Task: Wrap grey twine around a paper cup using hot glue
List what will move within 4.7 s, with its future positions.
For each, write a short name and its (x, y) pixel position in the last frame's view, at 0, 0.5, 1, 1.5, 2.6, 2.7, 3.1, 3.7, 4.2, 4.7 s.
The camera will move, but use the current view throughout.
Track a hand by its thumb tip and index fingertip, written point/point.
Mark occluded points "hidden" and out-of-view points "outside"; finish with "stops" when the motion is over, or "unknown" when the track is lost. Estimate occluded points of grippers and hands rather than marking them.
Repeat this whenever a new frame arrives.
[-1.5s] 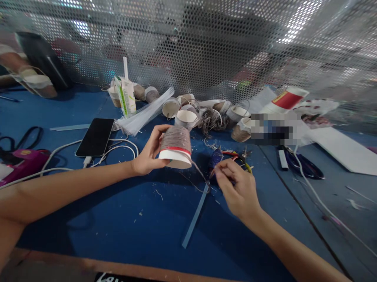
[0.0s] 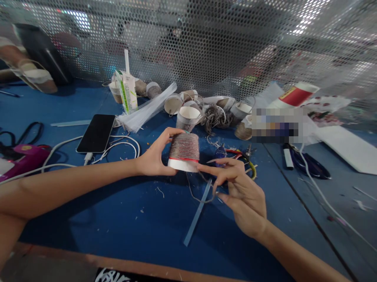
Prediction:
twine-wrapped paper cup: (184, 152) (184, 152) (186, 152) (188, 152) (189, 150) (189, 151) (190, 153) (194, 165) (190, 154) (191, 154)
grey twine strand: (200, 199) (203, 196) (207, 189) (199, 194) (198, 179) (198, 179) (208, 172) (203, 175) (198, 178) (203, 173)
left hand: (177, 171)/(185, 134) (178, 169)/(186, 134) (180, 168)/(187, 135) (183, 167)/(187, 135) (181, 168)/(181, 131) (182, 168)/(182, 131) (184, 171)/(182, 133) (183, 188)/(195, 139) (186, 169)/(190, 136) (186, 170)/(190, 136)
right hand: (218, 190)/(215, 187) (218, 187)/(221, 186) (227, 181)/(230, 184) (216, 189)/(213, 194) (223, 197)/(228, 195) (220, 200)/(225, 196) (232, 174)/(238, 172) (202, 178)/(219, 154) (210, 201)/(221, 193) (233, 169)/(234, 176)

